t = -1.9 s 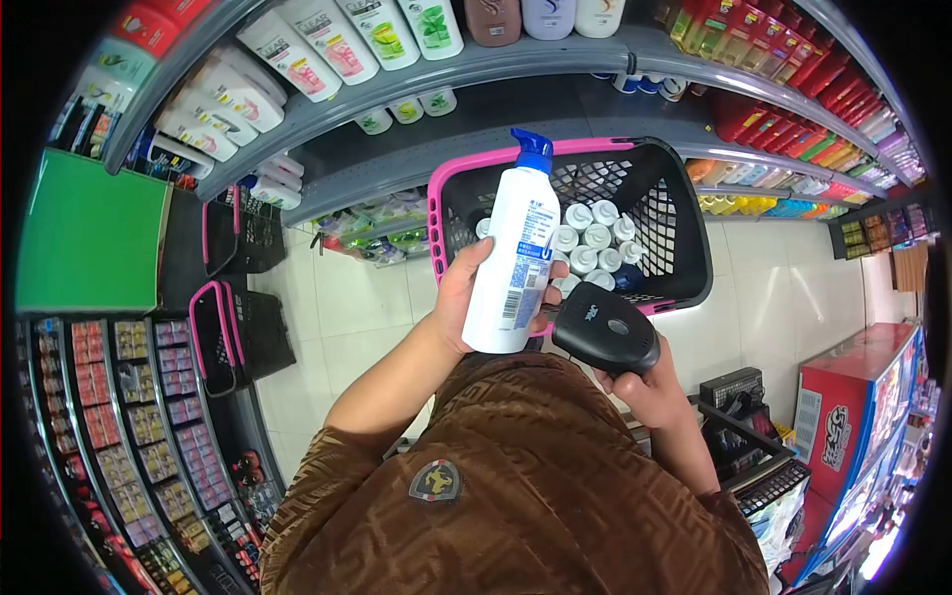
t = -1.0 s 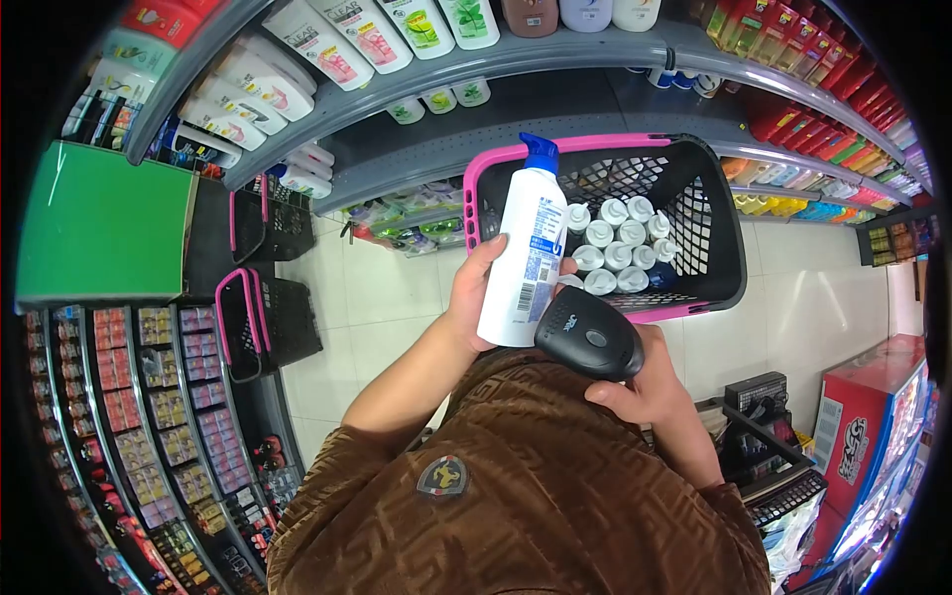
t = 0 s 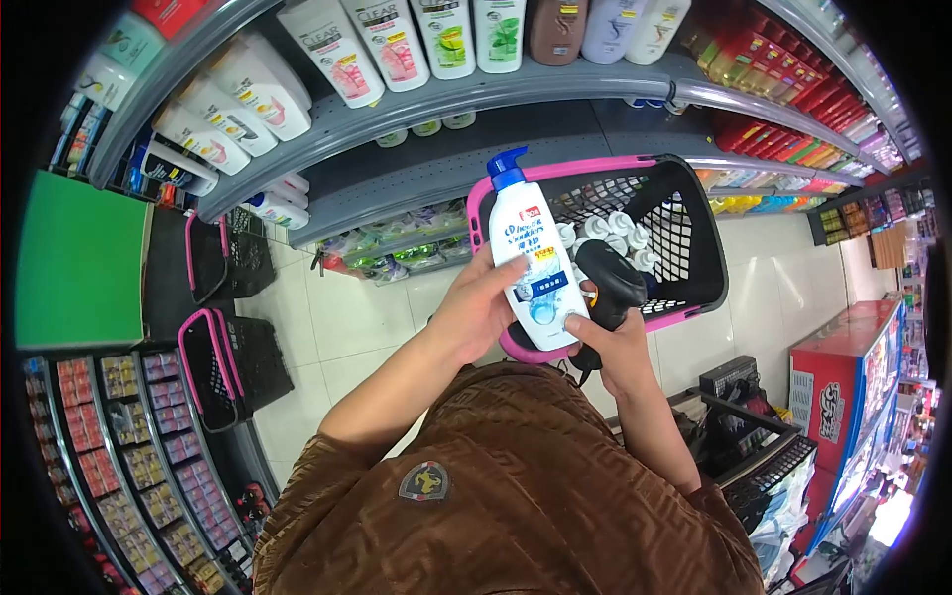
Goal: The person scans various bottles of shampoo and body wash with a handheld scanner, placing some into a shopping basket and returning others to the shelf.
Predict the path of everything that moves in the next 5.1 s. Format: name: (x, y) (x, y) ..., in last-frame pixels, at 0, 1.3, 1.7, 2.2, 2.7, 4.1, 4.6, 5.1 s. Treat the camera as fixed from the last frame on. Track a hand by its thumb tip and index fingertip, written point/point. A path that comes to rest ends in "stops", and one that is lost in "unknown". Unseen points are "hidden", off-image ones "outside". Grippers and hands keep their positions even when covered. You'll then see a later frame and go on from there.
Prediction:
white pump shampoo bottle with blue label: (533, 259) (576, 260) (506, 251) (543, 271) (572, 270) (321, 188) (307, 185) (307, 185)
black handheld barcode scanner: (610, 283) (647, 289) (600, 334) (610, 345) (655, 291) (532, 317) (521, 327) (528, 326)
left hand: (528, 263)/(534, 239) (543, 234)/(588, 235) (469, 210)/(564, 214) (517, 233)/(599, 237) (575, 268)/(578, 246) (315, 182)/(304, 165) (307, 164)/(299, 146) (295, 165)/(289, 148)
right hand: (567, 321)/(581, 286) (608, 326)/(625, 277) (579, 391)/(588, 341) (600, 399)/(602, 350) (625, 339)/(627, 293) (501, 332)/(510, 320) (490, 338)/(496, 336) (497, 335)/(506, 330)

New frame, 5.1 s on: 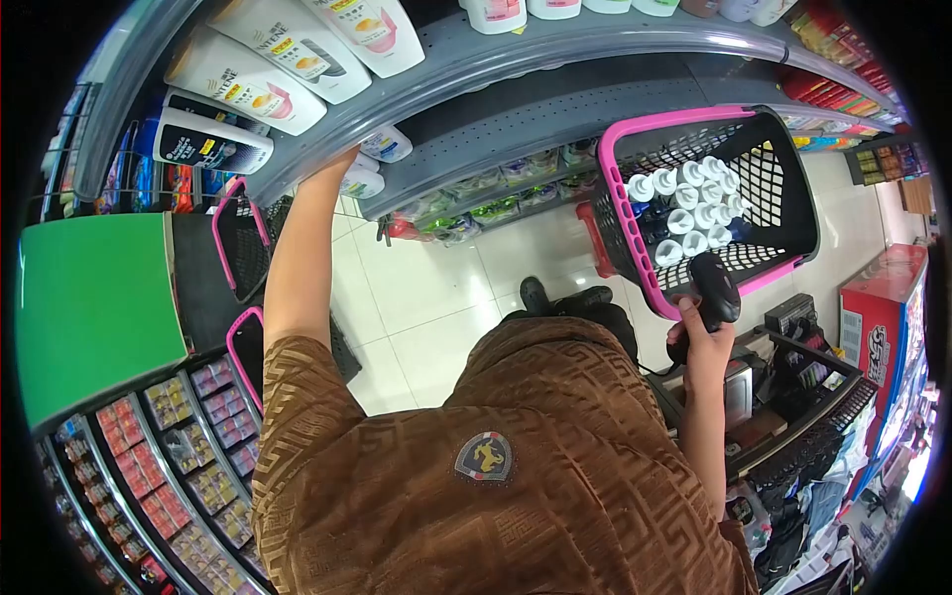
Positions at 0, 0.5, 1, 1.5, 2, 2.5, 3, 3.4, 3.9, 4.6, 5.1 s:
black handheld barcode scanner: (712, 290) (710, 294) (721, 299) (749, 288) (802, 282) (829, 271) (814, 235) (812, 245) (672, 375) (608, 408) (673, 394)
white pump shampoo bottle with green label: hidden hidden hidden hidden hidden (644, 221) (782, 244) (739, 227) (550, 272) (522, 314) (579, 311)
right hand: (684, 301)/(687, 294) (681, 306)/(685, 298) (694, 309)/(694, 307) (723, 302)/(725, 295) (790, 292)/(786, 288) (819, 283)/(814, 280) (801, 274)/(794, 227) (785, 282)/(787, 251) (641, 432)/(656, 362) (602, 467)/(603, 385) (663, 455)/(662, 368)

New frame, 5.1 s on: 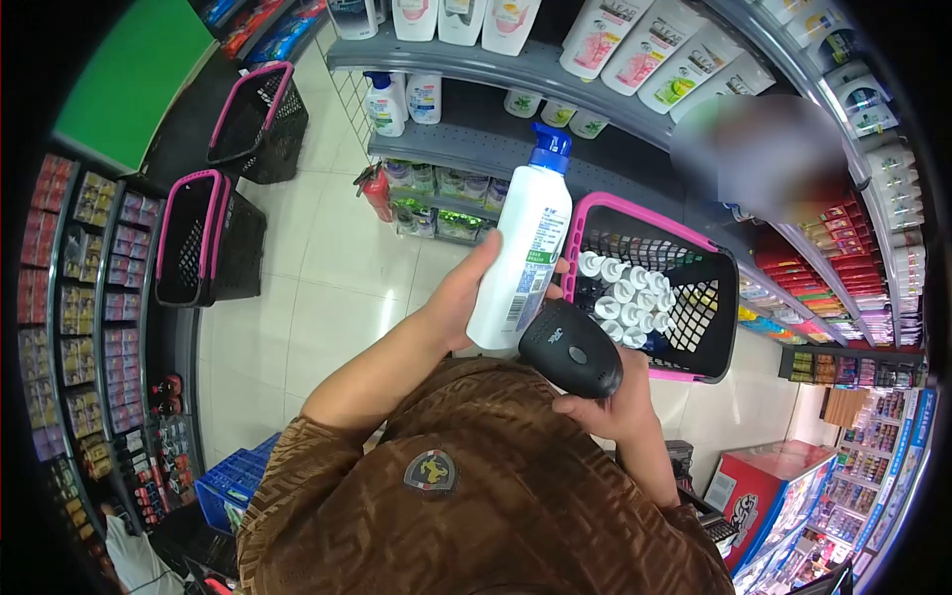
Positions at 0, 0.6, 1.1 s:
black handheld barcode scanner: (571, 351) (678, 313) (588, 295)
white pump shampoo bottle with green label: (522, 250) (621, 268) (517, 259)
left hand: (488, 225)/(556, 243) (599, 244)/(623, 238) (477, 207)/(483, 188)
right hand: (545, 407)/(568, 329) (634, 337)/(656, 302) (554, 320)/(569, 290)

